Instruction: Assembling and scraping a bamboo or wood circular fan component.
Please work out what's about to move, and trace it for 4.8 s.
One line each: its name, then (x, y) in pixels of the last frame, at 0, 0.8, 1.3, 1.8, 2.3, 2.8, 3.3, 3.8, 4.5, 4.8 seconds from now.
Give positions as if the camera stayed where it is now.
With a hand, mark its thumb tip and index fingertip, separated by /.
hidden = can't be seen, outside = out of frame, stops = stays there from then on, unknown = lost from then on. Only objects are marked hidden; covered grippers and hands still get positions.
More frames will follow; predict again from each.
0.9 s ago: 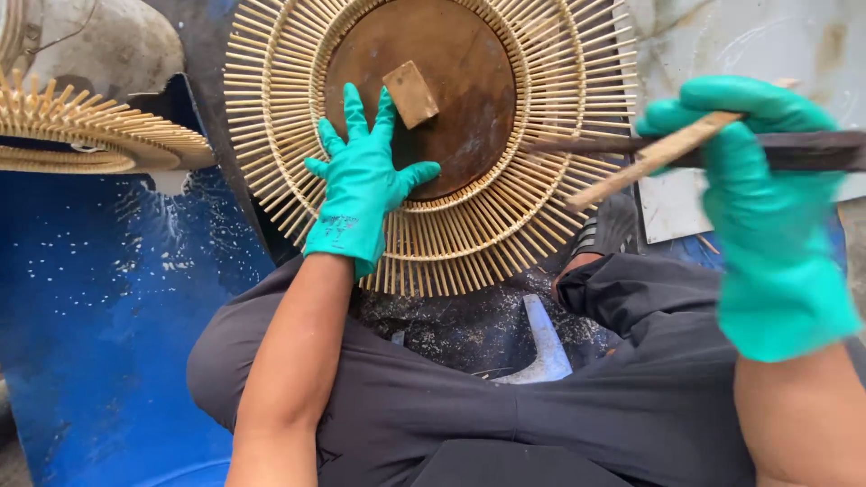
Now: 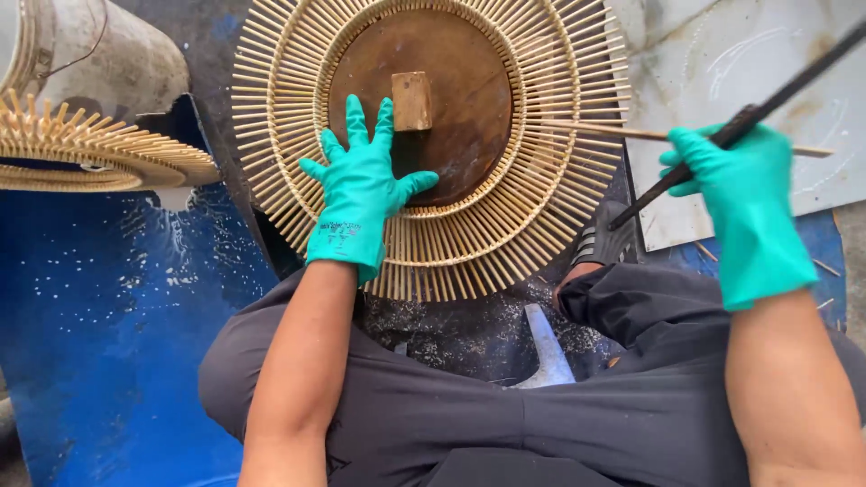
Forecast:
round bamboo spoke frame with wooden disc and centre block: (424, 106) (424, 102) (425, 103) (419, 91) (424, 86) (420, 97) (426, 172) (422, 152) (431, 127) (426, 111)
thin flat bamboo stick: (681, 138) (638, 142) (652, 149) (670, 130) (644, 154) (631, 152) hidden hidden (618, 224) (638, 190)
long dark metal scraping blade: (747, 122) (732, 154) (748, 159) (730, 108) (696, 132) (672, 162) (676, 179) (680, 198) (662, 241) (700, 223)
left hand: (432, 180)/(385, 99) (423, 180)/(383, 94) (416, 180)/(393, 96) (438, 187)/(384, 106) (434, 187)/(387, 95) (426, 186)/(385, 90) (411, 177)/(388, 119) (421, 179)/(396, 113) (424, 192)/(393, 112) (420, 193)/(399, 111)
right hand: (678, 130)/(680, 138) (642, 147)/(642, 134) (639, 141)/(637, 132) (658, 123)/(668, 134) (638, 144)/(645, 161) (637, 154)/(643, 174) unknown

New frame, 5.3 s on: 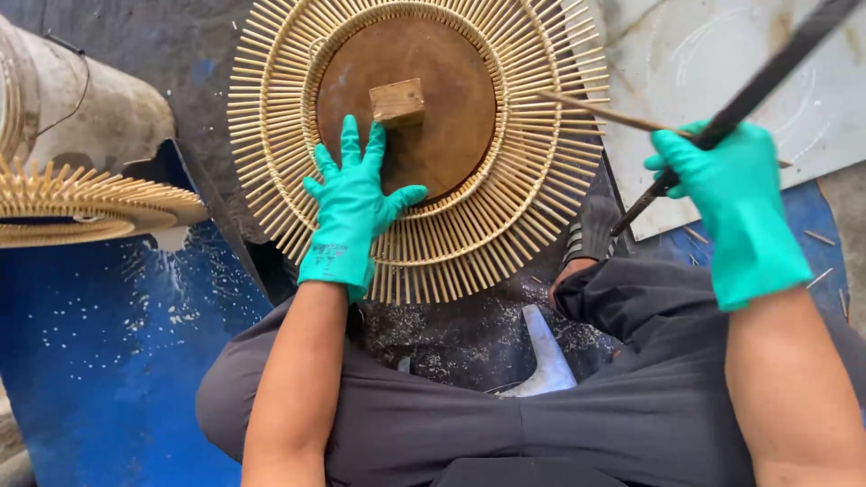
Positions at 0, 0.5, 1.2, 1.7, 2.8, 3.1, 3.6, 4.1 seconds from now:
round bamboo spoke frame with wooden disc and centre block: (406, 111) (408, 111) (416, 117) (421, 118) (424, 126) (430, 130) (429, 137) (432, 130)
thin flat bamboo stick: (663, 130) (630, 145) (659, 131) (646, 139) (660, 145) (650, 144) (640, 172) (590, 260)
long dark metal scraping blade: (731, 116) (671, 124) (701, 123) (678, 132) (681, 144) (668, 138) (700, 194) (636, 289)
left hand: (426, 195)/(377, 123) (420, 204)/(378, 125) (413, 197)/(376, 133) (417, 202)/(372, 116) (419, 197)/(393, 129) (419, 202)/(400, 133) (427, 201)/(401, 133) (433, 197)/(405, 122)
right hand: (663, 133)/(668, 137) (619, 151)/(632, 156) (648, 133)/(661, 141) (634, 144)/(653, 149) (645, 148)/(659, 151) (633, 148)/(652, 147) (702, 152)/(666, 166) (634, 232)/(600, 248)

